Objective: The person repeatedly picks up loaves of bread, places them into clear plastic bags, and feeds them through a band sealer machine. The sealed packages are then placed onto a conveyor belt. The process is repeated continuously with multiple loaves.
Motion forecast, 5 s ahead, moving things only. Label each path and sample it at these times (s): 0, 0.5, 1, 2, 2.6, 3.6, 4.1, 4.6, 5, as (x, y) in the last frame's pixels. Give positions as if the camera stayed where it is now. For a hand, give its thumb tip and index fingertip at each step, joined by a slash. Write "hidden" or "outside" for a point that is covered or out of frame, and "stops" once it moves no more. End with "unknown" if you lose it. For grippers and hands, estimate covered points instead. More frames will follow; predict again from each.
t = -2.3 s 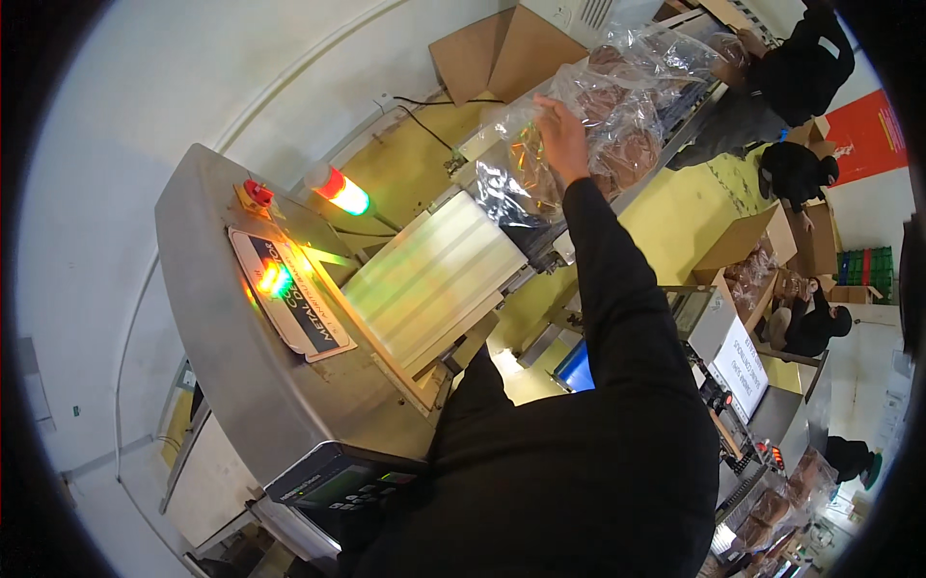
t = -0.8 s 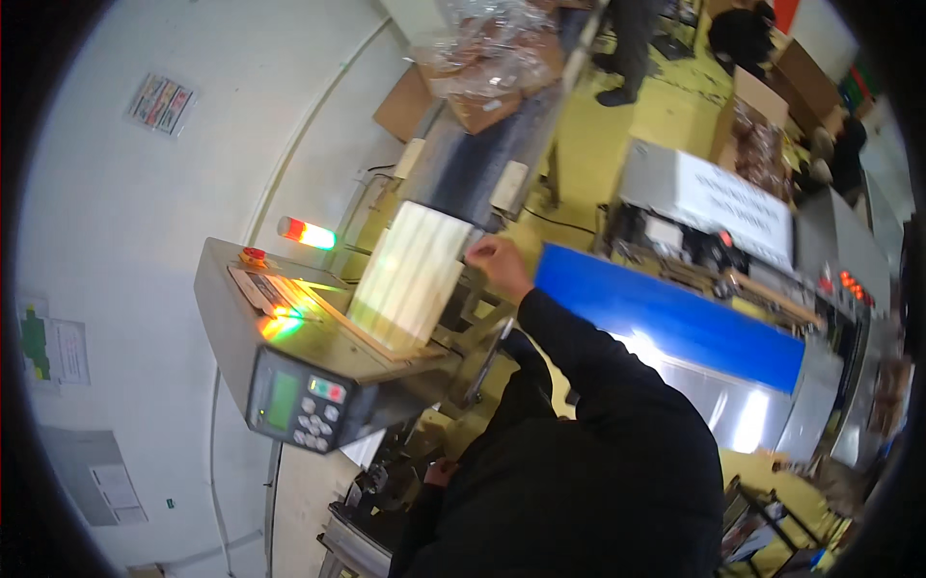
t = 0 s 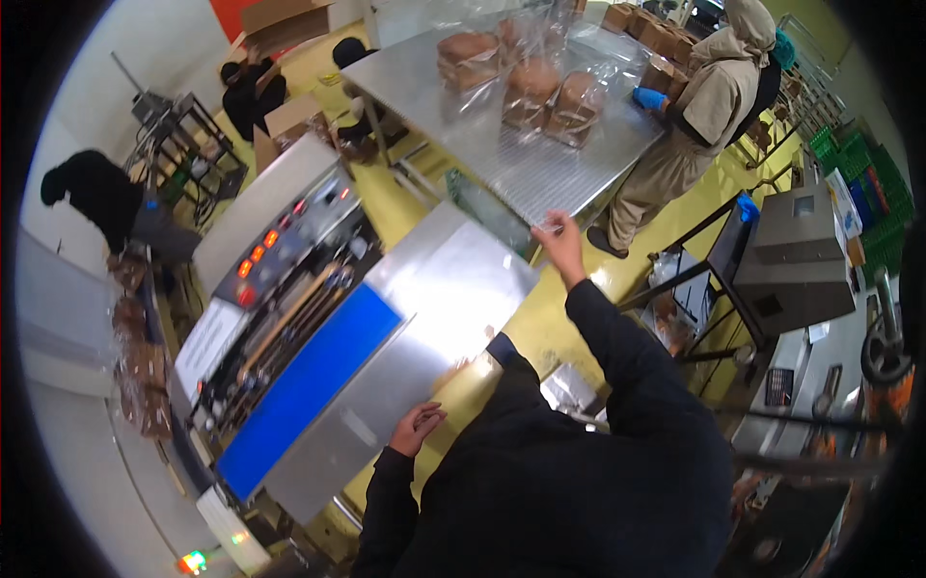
bagged brown bread loaf: (576, 108) (582, 83) (544, 157) (391, 263) (413, 275) (415, 282) (445, 304) (458, 313) (456, 311)
left hand: (437, 417)/(439, 406) (523, 235)/(513, 222) (507, 154)/(510, 154) (345, 293)/(328, 274) (370, 318)/(360, 303) (365, 312)/(363, 303) (364, 312)/(380, 304) (380, 321)/(394, 322) (382, 313)/(379, 311)
right hand: (536, 228)/(547, 219) (594, 88)/(592, 91) (569, 152)/(585, 137) (507, 186)/(496, 171) (484, 235)/(477, 223) (458, 240)/(453, 244) (465, 235)/(458, 244) (474, 256)/(471, 252) (469, 254)/(455, 253)

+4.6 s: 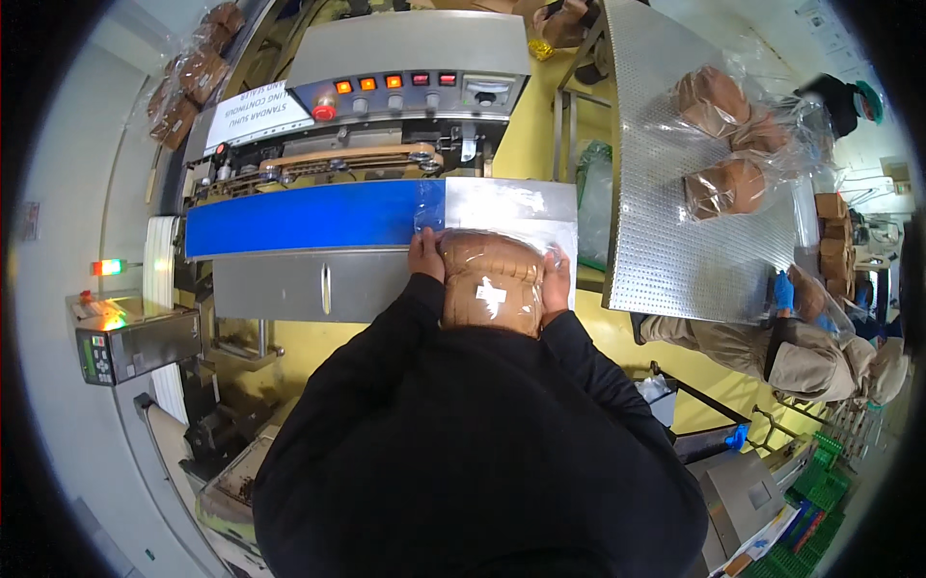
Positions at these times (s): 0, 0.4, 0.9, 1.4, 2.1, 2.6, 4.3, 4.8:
bagged brown bread loaf: (492, 283) (492, 283) (516, 266) (510, 263) (495, 243) (446, 247) (291, 256) (258, 260)
left hand: (428, 227)/(438, 235) (436, 224)/(435, 219) (467, 197)/(469, 191) (459, 208)/(445, 191) (441, 190)/(424, 175) (385, 197)/(368, 189) (244, 209)/(255, 215) (218, 231)/(226, 232)
right hand: (551, 254)/(552, 247) (549, 252)/(540, 237) (580, 231)/(580, 216) (566, 228)/(578, 205) (549, 205)/(561, 182) (491, 205)/(505, 183) (387, 239)/(382, 239) (372, 238)/(367, 238)

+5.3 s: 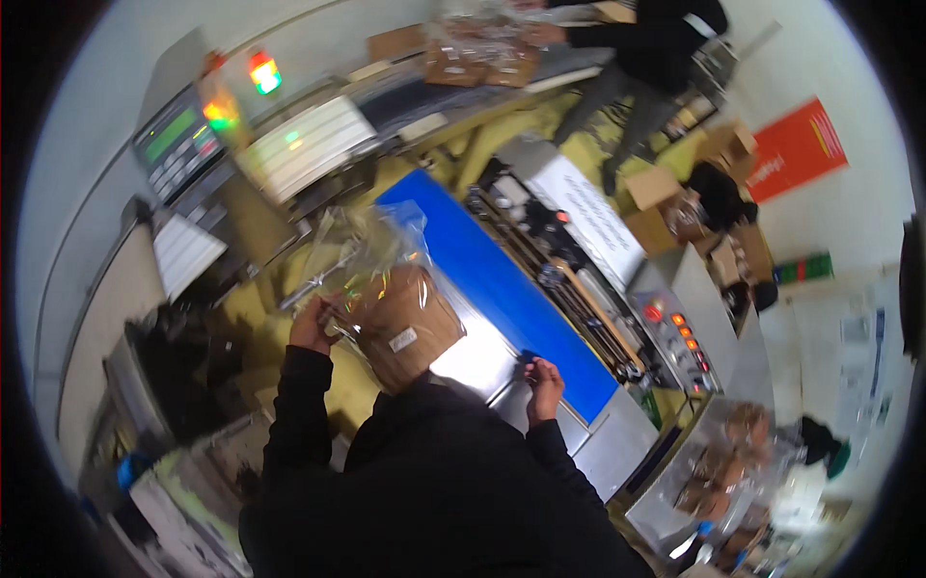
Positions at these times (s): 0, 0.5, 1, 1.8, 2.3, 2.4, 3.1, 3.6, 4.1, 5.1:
bagged brown bread loaf: (402, 321) (152, 281) (426, 104) stops
bagged brown bread loaf: (703, 499) (703, 499) (703, 499) (730, 518) (730, 511) (714, 504) (692, 492) (660, 472) (661, 473) (595, 470)
left hand: (314, 295)/(329, 297) (130, 287)/(141, 282) (185, 242)/(179, 246) (563, 479)/(564, 473) (694, 502)/(702, 496) (690, 494)/(690, 493) (683, 426)/(681, 428) (625, 439)/(632, 425) (622, 429)/(627, 421) (581, 402)/(567, 416)
right hand: (542, 362)/(537, 361) (550, 346)/(544, 346) (578, 382)/(575, 381) (725, 505)/(723, 517) (701, 514)/(707, 512) (702, 510)/(713, 511) (710, 491)/(707, 485) (658, 484)/(664, 474) (660, 484)/(663, 481) (620, 461)/(616, 456)

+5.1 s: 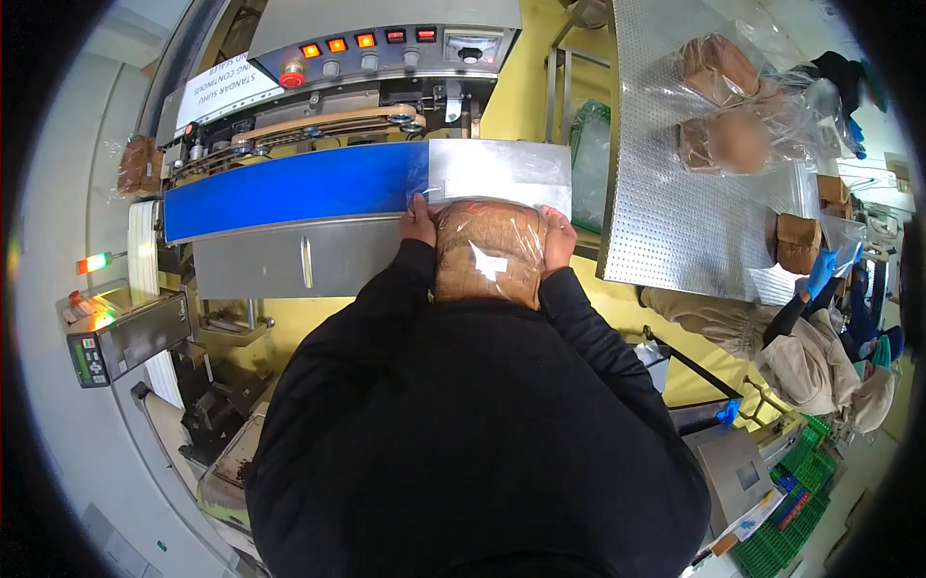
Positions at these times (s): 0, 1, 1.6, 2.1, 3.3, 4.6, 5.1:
bagged brown bread loaf: (489, 256) (505, 236) (502, 216) (482, 199) (358, 219) (253, 228) (228, 238)
left hand: (418, 193)/(432, 215) (435, 176)/(435, 187) (425, 172)/(432, 174) (402, 161)/(409, 162) (286, 171)/(301, 177) (203, 192)/(211, 201) (185, 227)/(192, 227)
right hand: (551, 213)/(543, 210) (581, 197)/(593, 180) (570, 174)/(576, 145) (544, 157)/(550, 128) (419, 166)/(412, 169) (315, 222)/(312, 219) (297, 226)/(295, 225)

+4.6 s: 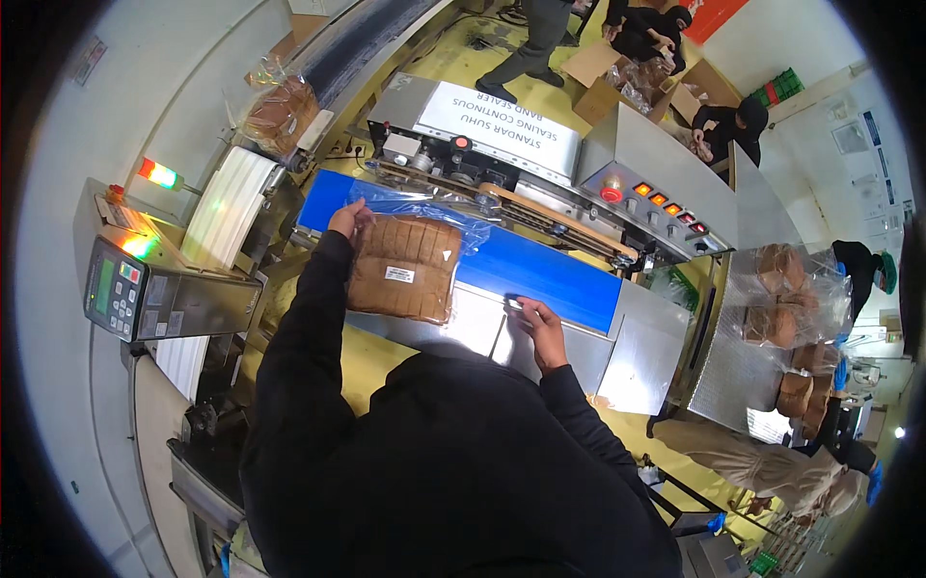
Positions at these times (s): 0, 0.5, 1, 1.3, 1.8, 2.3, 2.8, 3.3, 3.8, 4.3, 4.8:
bagged brown bread loaf: (404, 267) (368, 262) (236, 368) (171, 396) (316, 116) stops
bagged brown bread loaf: (771, 324) (771, 324) (771, 324) (771, 324) (771, 324) (771, 324) (775, 326) (719, 356) (656, 349) (669, 350) (663, 354)
left hand: (361, 198)/(366, 212) (319, 221)/(324, 225) (195, 405)/(201, 388) (146, 406)/(154, 406) (227, 376)/(219, 378) (525, 401)/(522, 400) (711, 268)/(706, 267) (734, 313)/(738, 273) (698, 312)/(700, 307) (713, 302)/(717, 298) (706, 330)/(708, 311)
right hand: (526, 307)/(518, 302) (511, 304)/(503, 301) (474, 311)/(468, 306) (475, 308)/(473, 303) (514, 319)/(510, 317) (721, 346)/(727, 348) (808, 305)/(809, 312) (793, 383)/(788, 387) (754, 378)/(761, 363) (771, 376)/(780, 365) (758, 383)/(765, 380)

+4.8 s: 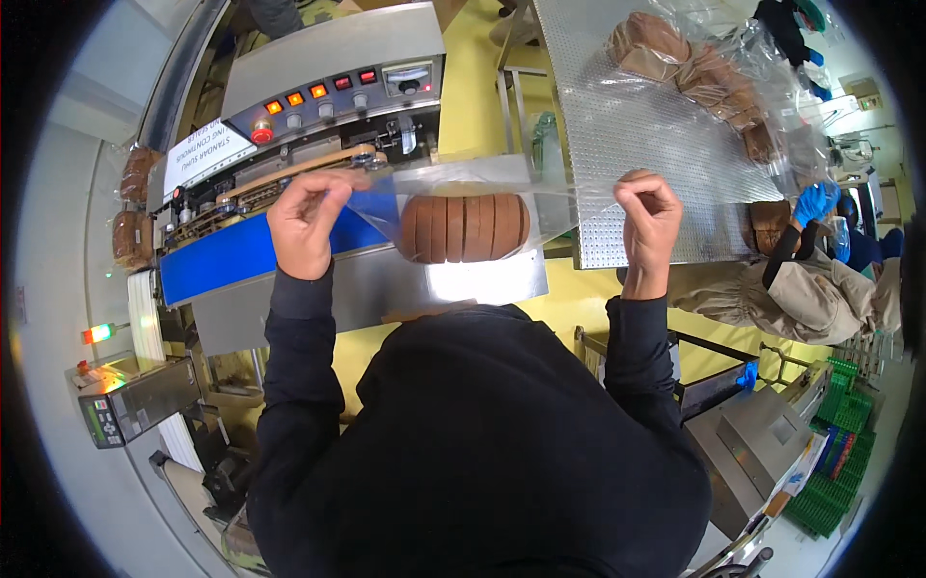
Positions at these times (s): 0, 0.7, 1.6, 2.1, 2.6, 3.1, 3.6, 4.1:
bagged brown bread loaf: (463, 228) (470, 226) (475, 270) (477, 272) (477, 272) (481, 265) (480, 237) (475, 249)
left hand: (346, 194)/(344, 168) (372, 222)/(365, 219) (401, 219)/(415, 231) (406, 231)/(416, 237) (407, 232)/(416, 240) (403, 224)/(416, 236) (400, 201)/(402, 204) (393, 186)/(392, 184)
right hand: (618, 196)/(627, 186) (584, 214)/(586, 206) (531, 220)/(521, 225) (534, 236)/(523, 237) (532, 236)/(527, 234) (540, 222)/(551, 208) (533, 206)/(527, 187) (527, 180)/(530, 170)

